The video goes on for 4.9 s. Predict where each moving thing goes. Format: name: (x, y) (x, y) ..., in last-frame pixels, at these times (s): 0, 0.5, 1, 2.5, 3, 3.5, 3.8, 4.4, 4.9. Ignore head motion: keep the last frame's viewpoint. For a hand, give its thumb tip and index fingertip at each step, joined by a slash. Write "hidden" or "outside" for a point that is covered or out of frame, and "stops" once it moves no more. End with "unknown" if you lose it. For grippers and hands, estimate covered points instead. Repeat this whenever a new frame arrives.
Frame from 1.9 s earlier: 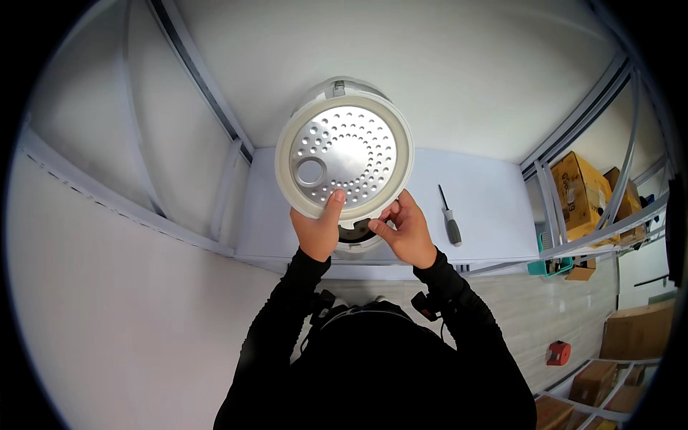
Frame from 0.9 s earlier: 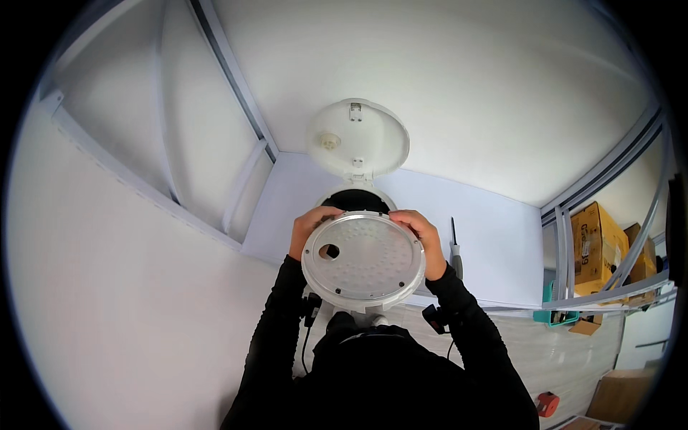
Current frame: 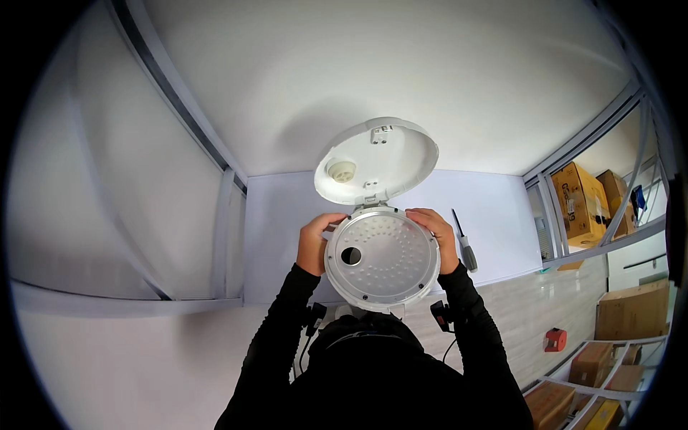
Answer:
round perforated metal inner lid with white rim: (382, 258) (386, 256) (388, 255) (383, 214) (376, 195) (369, 176) (366, 176) (367, 172) (371, 172)
left hand: (351, 237)/(344, 216) (355, 237)/(347, 217) (353, 236)/(347, 218) (354, 211)/(337, 185) (361, 209)/(353, 189) (361, 207)/(354, 188) (358, 207)/(351, 191) (333, 186)/(323, 172) (332, 183)/(325, 177)
right hand: (412, 235)/(408, 214) (415, 232)/(410, 213) (415, 227)/(410, 210) (405, 197)/(415, 170) (404, 187)/(406, 171) (401, 182)/(403, 168) (396, 180)/(402, 171) (399, 179)/(401, 167) (406, 162)/(413, 143)

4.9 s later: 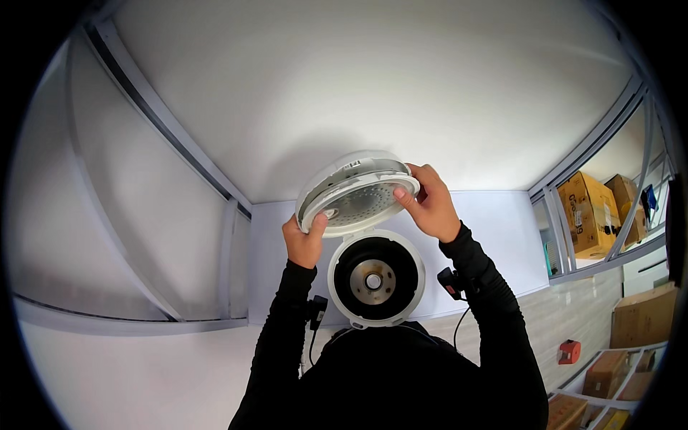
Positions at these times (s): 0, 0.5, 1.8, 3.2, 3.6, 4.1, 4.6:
gray-handled screwdriver: hidden hidden hidden (476, 264) (513, 282) (435, 288) (400, 280)
left hand: (323, 214)/(318, 208) (316, 214)/(307, 206) (326, 235)/(291, 209) (446, 314)/(445, 314) (417, 326)/(417, 325) (369, 318)/(355, 303) (362, 308)/(348, 290)
right hand: (393, 192)/(401, 171) (392, 183)/(402, 170) (401, 208)/(418, 183) (481, 266)/(482, 256) (522, 275)/(517, 256) (422, 286)/(429, 260) (391, 283)/(396, 259)

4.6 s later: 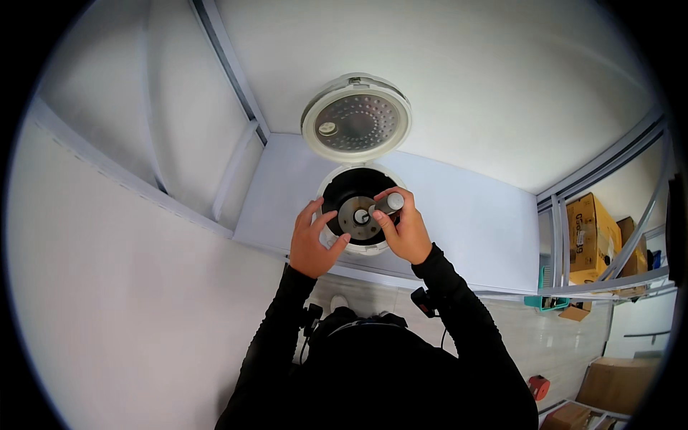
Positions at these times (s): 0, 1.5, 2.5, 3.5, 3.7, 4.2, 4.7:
round perforated metal inner lid with white rim: (356, 123) (356, 123) (365, 134) (433, 233) (458, 243) (449, 248) (426, 241)
gray-handled screwdriver: (385, 207) (436, 160) (437, 144) (495, 263) (507, 262) (488, 258) (454, 248)
left hand: (343, 237)/(335, 214) (317, 160)/(307, 140) (309, 150)/(301, 146) (396, 241)/(390, 215) (426, 251)/(423, 227) (422, 253)/(422, 240) (420, 253)/(411, 237)
right hand: (376, 214)/(387, 192) (426, 162)/(430, 142) (415, 141)/(427, 136) (474, 247)/(486, 247) (491, 258)/(501, 253) (476, 264)/(479, 249) (449, 257)/(451, 244)

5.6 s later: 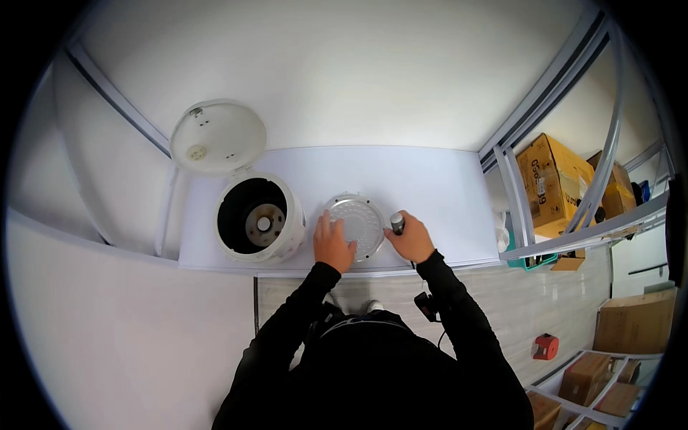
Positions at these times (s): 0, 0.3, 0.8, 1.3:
gray-handled screwdriver: (398, 224) (427, 224) (408, 222) (403, 216)
left hand: (355, 243)/(344, 223) (371, 254)/(370, 241) (378, 243)/(379, 228) (379, 243)/(378, 227)
right hand: (386, 230)/(395, 221) (408, 225)/(424, 214) (402, 224)/(417, 200) (396, 218)/(407, 198)

